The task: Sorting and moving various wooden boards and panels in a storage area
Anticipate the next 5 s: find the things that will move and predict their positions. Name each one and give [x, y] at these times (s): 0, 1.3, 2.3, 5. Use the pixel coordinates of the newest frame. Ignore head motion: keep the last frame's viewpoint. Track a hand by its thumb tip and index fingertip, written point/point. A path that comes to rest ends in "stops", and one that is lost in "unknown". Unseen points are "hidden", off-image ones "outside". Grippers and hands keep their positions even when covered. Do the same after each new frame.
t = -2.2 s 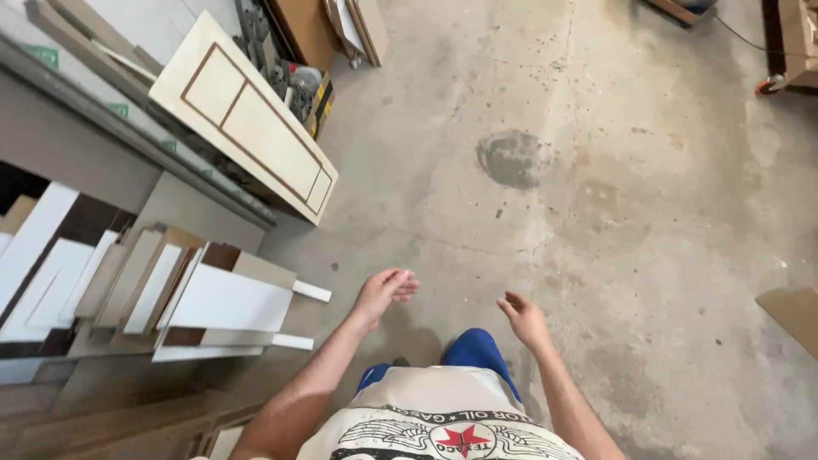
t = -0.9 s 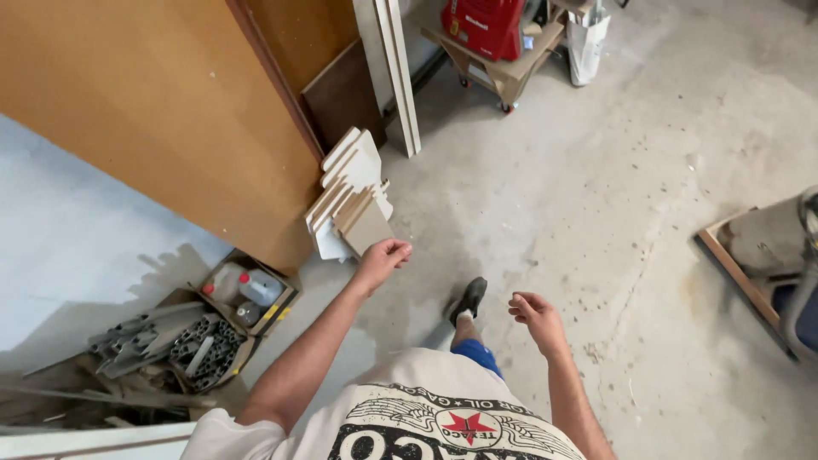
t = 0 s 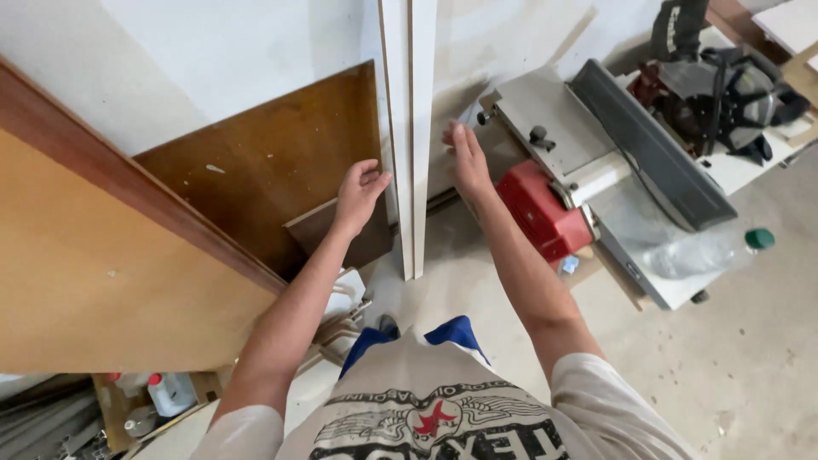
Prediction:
long white chipboard strips: [412, 134] outside hidden hidden
left hand: [391, 170]/[374, 160] outside outside unknown
right hand: [457, 122]/[451, 121] [206, 432]/[213, 405] unknown

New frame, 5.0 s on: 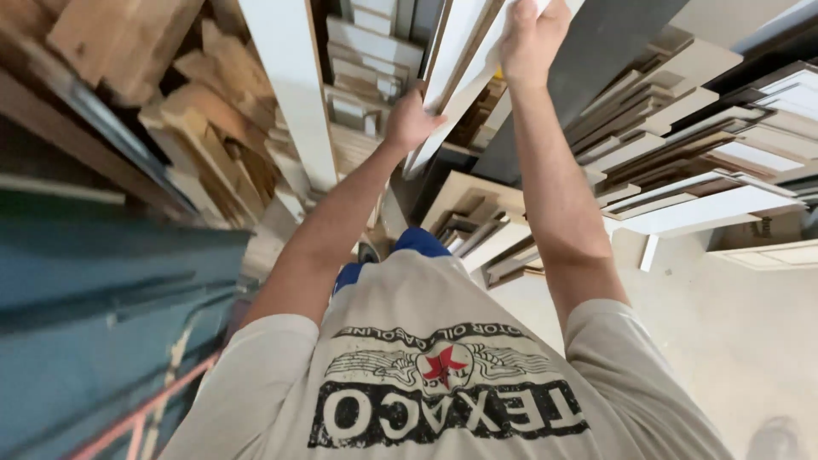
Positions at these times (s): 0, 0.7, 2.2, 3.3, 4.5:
long white chipboard strips: [465, 64] outside [535, 22] hidden hidden
left hand: [446, 119]/[423, 104] [459, 22]/outside [535, 309]/[556, 286] outside outside
right hand: [527, 16]/[515, 37] outside [592, 331]/[561, 296] outside outside

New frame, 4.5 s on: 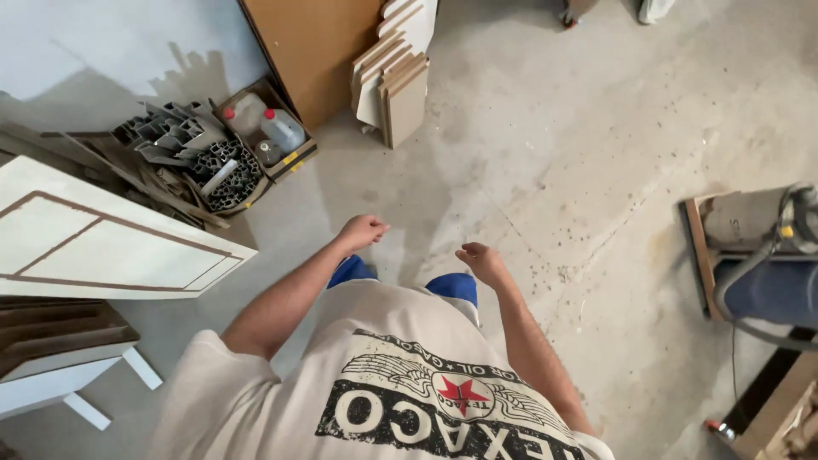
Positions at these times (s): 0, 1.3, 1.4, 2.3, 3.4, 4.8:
bunch of small beige panels: [408, 105] [408, 105] [408, 105] [421, 115] [435, 132] outside
pair of small grey and tan panels: [400, 77] [400, 77] [400, 77] [410, 91] [412, 96] [264, 336]
left hand: [387, 227]/[383, 230] [433, 90]/[438, 97] [423, 81]/[429, 94] [427, 93]/[424, 110] [442, 124]/[444, 133] outside
right hand: [456, 253]/[463, 248] [431, 70]/[415, 55] [428, 71]/[413, 53] [436, 86]/[420, 67] [432, 75]/[421, 70] [290, 344]/[269, 331]

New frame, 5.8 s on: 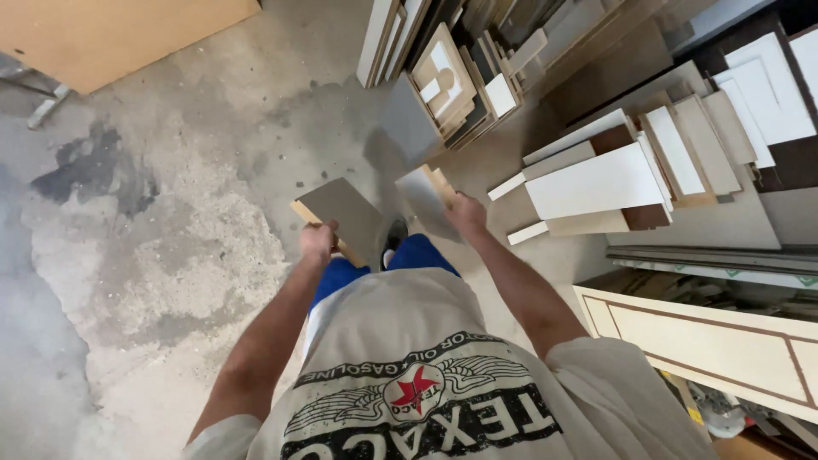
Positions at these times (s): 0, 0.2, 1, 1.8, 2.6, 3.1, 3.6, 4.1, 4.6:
bunch of small beige panels: [339, 217] [337, 166] [365, 115] [382, 117] [369, 128] [372, 124] [361, 128] [358, 137] [359, 136]
pair of small grey and tan panels: [428, 199] [405, 151] [390, 115] [406, 115] [398, 129] [398, 132] [387, 133] [385, 122] [385, 121]
narrow wooden offcut with rounded end: [444, 82] [444, 82] [444, 82] [444, 82] [444, 82] [444, 82] [444, 82] [437, 84] [435, 100]
left hand: [336, 222]/[331, 228] [340, 173]/[332, 179] [374, 129]/[366, 129] [378, 121]/[359, 123] [363, 131]/[346, 133] [368, 126]/[348, 129] [366, 129]/[345, 132] stops
right hand: [447, 210]/[454, 205] [419, 166]/[432, 156] [391, 132]/[399, 133] [410, 135]/[425, 129] [395, 145]/[401, 138] [400, 147]/[403, 141] [375, 144]/[385, 136] [428, 82]/[441, 80] [422, 98]/[438, 90]

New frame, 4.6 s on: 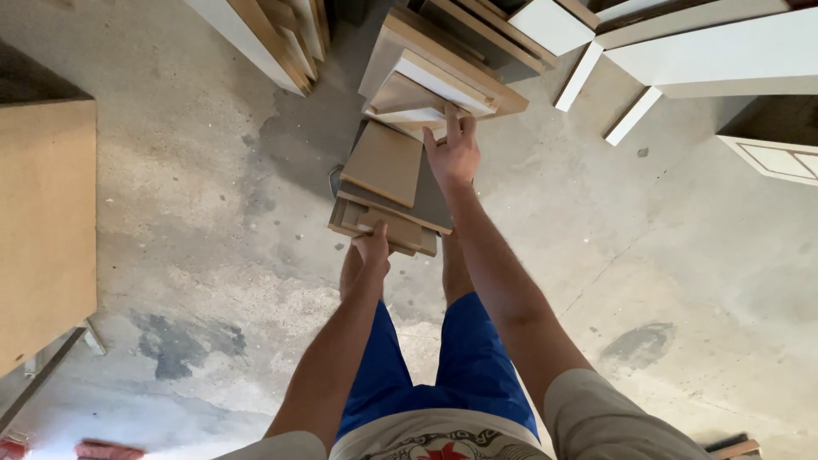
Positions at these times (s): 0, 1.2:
narrow wooden offcut with rounded end: [450, 120] [684, 99]
right hand: [429, 129]/[447, 107] [724, 122]/[731, 128]

